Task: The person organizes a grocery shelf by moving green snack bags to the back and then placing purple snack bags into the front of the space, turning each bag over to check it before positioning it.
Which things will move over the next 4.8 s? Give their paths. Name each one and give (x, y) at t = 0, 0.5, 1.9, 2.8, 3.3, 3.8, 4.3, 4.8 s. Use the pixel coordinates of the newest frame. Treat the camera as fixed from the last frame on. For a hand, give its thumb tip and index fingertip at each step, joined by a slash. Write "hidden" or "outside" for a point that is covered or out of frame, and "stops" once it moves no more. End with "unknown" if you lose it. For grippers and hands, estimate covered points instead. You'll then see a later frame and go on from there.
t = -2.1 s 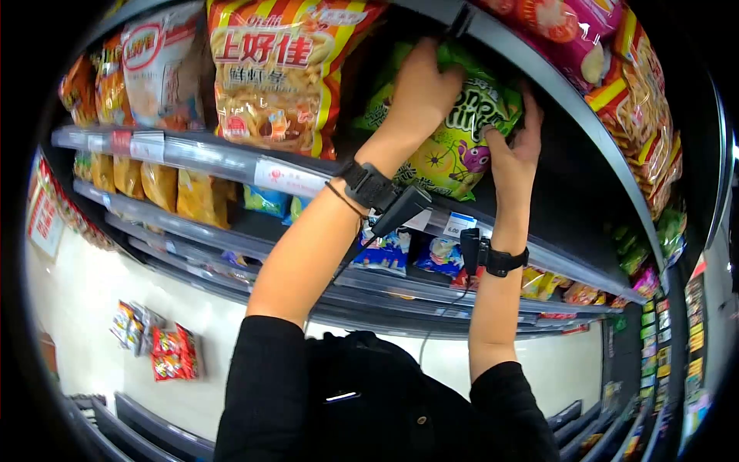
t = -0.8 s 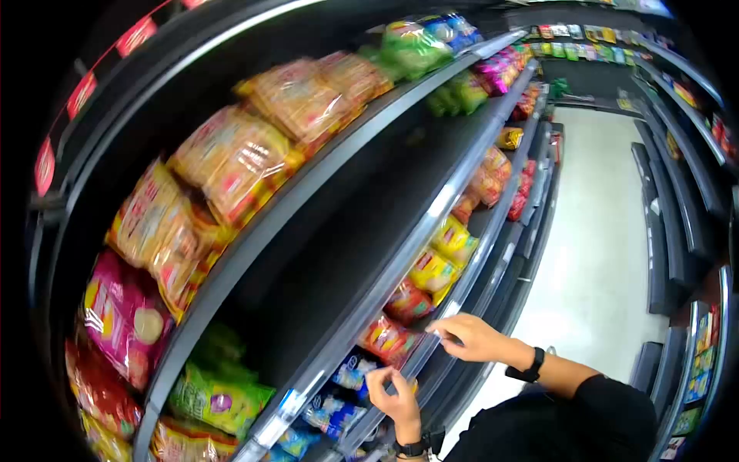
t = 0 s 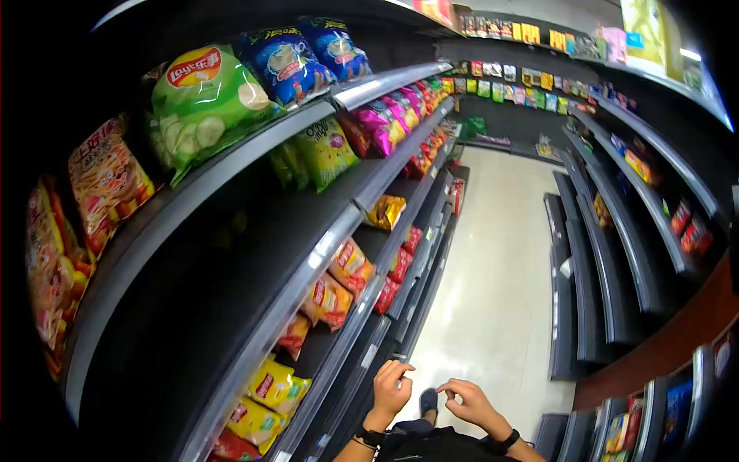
green onion rings bag: (326, 150) (326, 150) (335, 166) (187, 430) (131, 455) (137, 455) (116, 411) (116, 406)
left hand: (404, 376)/(411, 368) (385, 220)/(388, 209) (350, 176)/(327, 175) outside outside unknown
right hand: (449, 400)/(439, 391) (418, 222)/(407, 220) (374, 169)/(368, 151) (262, 415)/(226, 376) outside/(156, 440) outside (145, 461)/(136, 434) (120, 424)/(99, 405)

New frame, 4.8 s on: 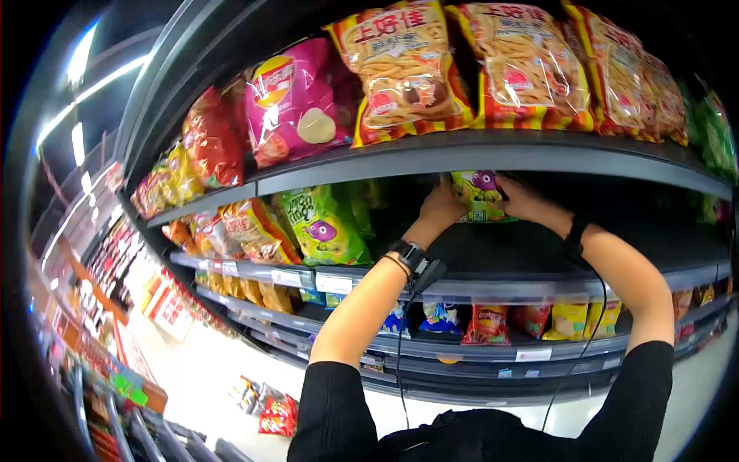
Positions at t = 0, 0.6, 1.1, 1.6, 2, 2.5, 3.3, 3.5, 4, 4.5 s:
green onion rings bag: (482, 191) (455, 188) (431, 186) (423, 181) stops
green onion rings bag: (707, 204) (707, 204) (707, 204) (707, 204) (707, 204) (707, 204) (705, 211) (701, 214) (705, 218) (711, 240)
left hand: (467, 206)/(448, 177) (415, 181)/(412, 171) (426, 203)/(419, 189) (525, 417)/(536, 401) (602, 418)/(591, 410) (676, 388)/(671, 382) (728, 222)/(721, 209) (716, 217)/(706, 204) (720, 214)/(712, 205) (726, 248)/(711, 233)
right hand: (490, 205)/(482, 173) (448, 192)/(442, 178) (487, 220)/(485, 200) (595, 425)/(591, 429) (652, 428)/(646, 433) (697, 389)/(696, 387) (724, 229)/(725, 216) (724, 232)/(724, 212) (729, 221)/(722, 205) unknown

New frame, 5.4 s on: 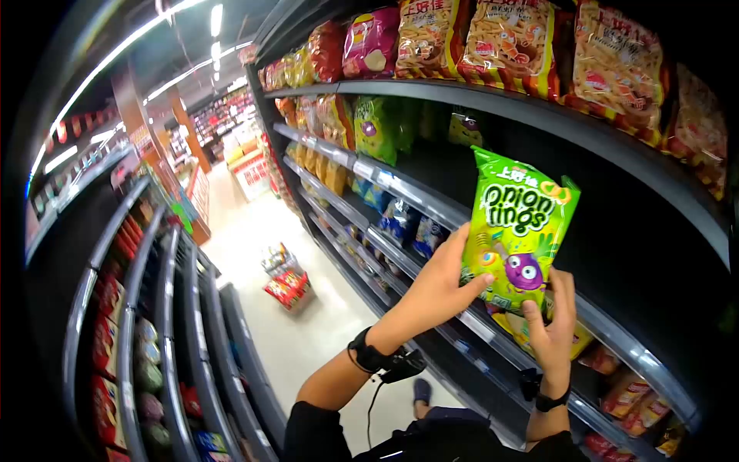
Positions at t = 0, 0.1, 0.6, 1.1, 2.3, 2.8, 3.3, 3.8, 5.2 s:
green onion rings bag: (517, 231) (512, 209) (496, 160) (459, 137) (453, 134) (447, 133) stops
left hand: (489, 278)/(479, 223) (481, 244)/(471, 195) (460, 161)/(461, 132) (432, 135)/(427, 114) (433, 159)/(438, 140) (469, 312)/(475, 311) (601, 406)/(609, 409) unknown
right hand: (526, 302)/(544, 268) (518, 270)/(535, 241) (478, 184)/(499, 161) (437, 132)/(460, 123) (404, 179)/(419, 165) (451, 443)/(462, 440) outside unknown

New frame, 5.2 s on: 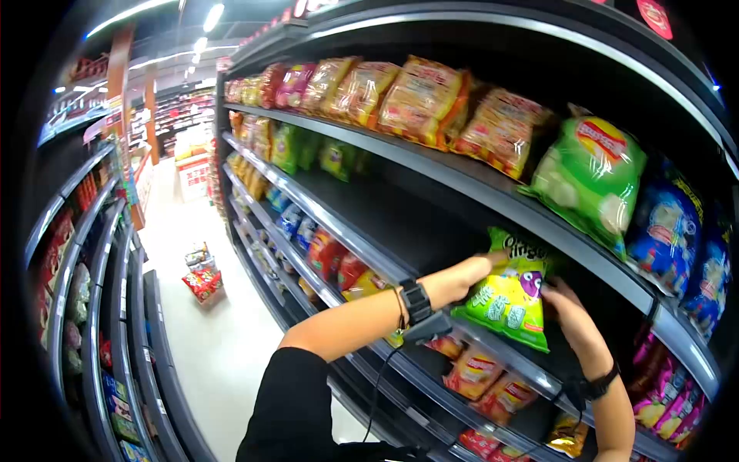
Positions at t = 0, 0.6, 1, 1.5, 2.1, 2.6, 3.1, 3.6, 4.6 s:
green onion rings bag: (512, 289) (346, 234) (339, 194) (333, 160) (320, 153) stops
left hand: (510, 252)/(521, 266) (321, 216)/(335, 213) (324, 169)/(335, 172) (322, 145)/(329, 138) (300, 164)/(307, 149) (277, 243)/(280, 243) (317, 347)/(323, 348) (409, 453)/(419, 454) (637, 419)/(646, 386)
right hand: (546, 290)/(540, 279) (348, 237)/(376, 221) (334, 196)/(358, 191) (326, 160)/(339, 153) (324, 163)/(339, 152) (292, 264)/(299, 266) (283, 447)/(264, 454) outside (647, 433)/(665, 425)

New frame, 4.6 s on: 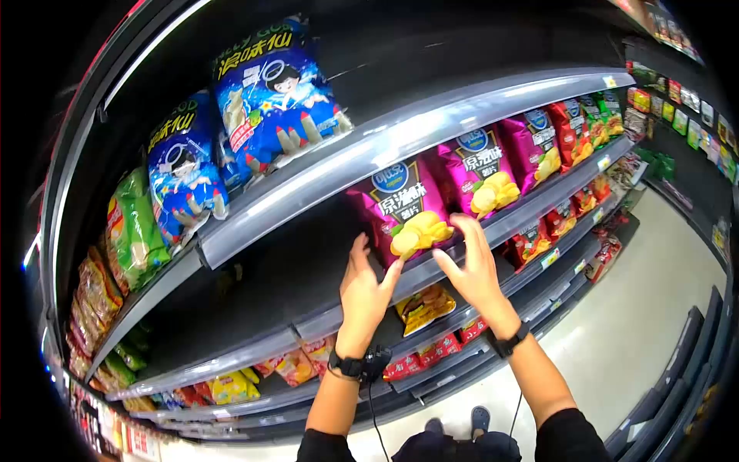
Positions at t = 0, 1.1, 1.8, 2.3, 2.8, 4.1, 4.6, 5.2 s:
purple Copico chips bag: (404, 210) (285, 343) (198, 437) (170, 406) (171, 389) (137, 339) (150, 314) (146, 327)
left hand: (400, 263)/(362, 236) (296, 384)/(266, 359) (210, 453)/(199, 439) (157, 400)/(162, 392) (147, 372)/(151, 364) (143, 357)/(134, 340) (150, 336)/(151, 322) (144, 333)/(144, 325)
right hand: (437, 255)/(456, 220) (321, 378)/(328, 338) (214, 450)/(192, 415) (180, 407)/(163, 381) (172, 390)/(156, 368) (134, 341)/(141, 328) (148, 306)/(157, 297) (151, 309)/(158, 298)

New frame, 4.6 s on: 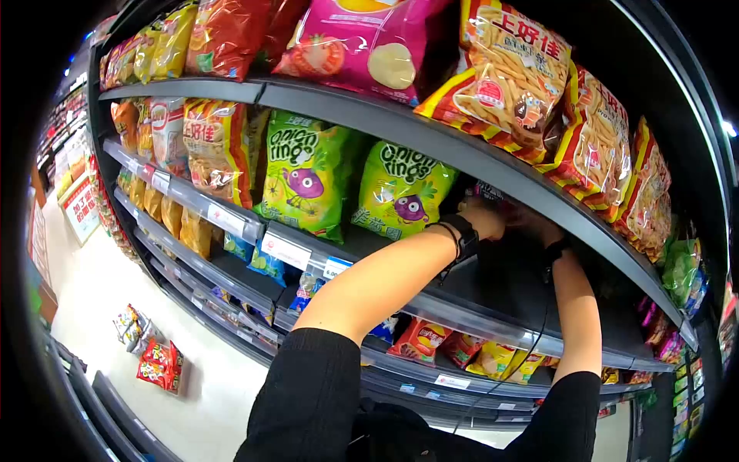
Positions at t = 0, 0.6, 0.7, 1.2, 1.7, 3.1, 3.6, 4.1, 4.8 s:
purple Copico chips bag: (491, 199) (482, 208) (480, 210) (489, 214) stops
purple chips bag with red edge: (656, 331) (656, 331) (656, 331) (656, 331) (656, 331) (656, 331) (656, 331) (665, 342) (630, 394)
left hand: (490, 232)/(504, 218) (508, 228)/(506, 215) (512, 250)/(509, 235) (534, 401)/(539, 387) (530, 426)/(527, 425) (664, 357)/(666, 343) (654, 345)/(656, 331) (668, 347)/(664, 338) (634, 415)/(624, 411)
right hand: (516, 199)/(512, 196) (516, 207)/(518, 201) (521, 216)/(523, 208) (544, 403)/(555, 411) outside (667, 361)/(669, 355) (660, 347)/(665, 336) (669, 356)/(675, 345) (631, 409)/(640, 401)

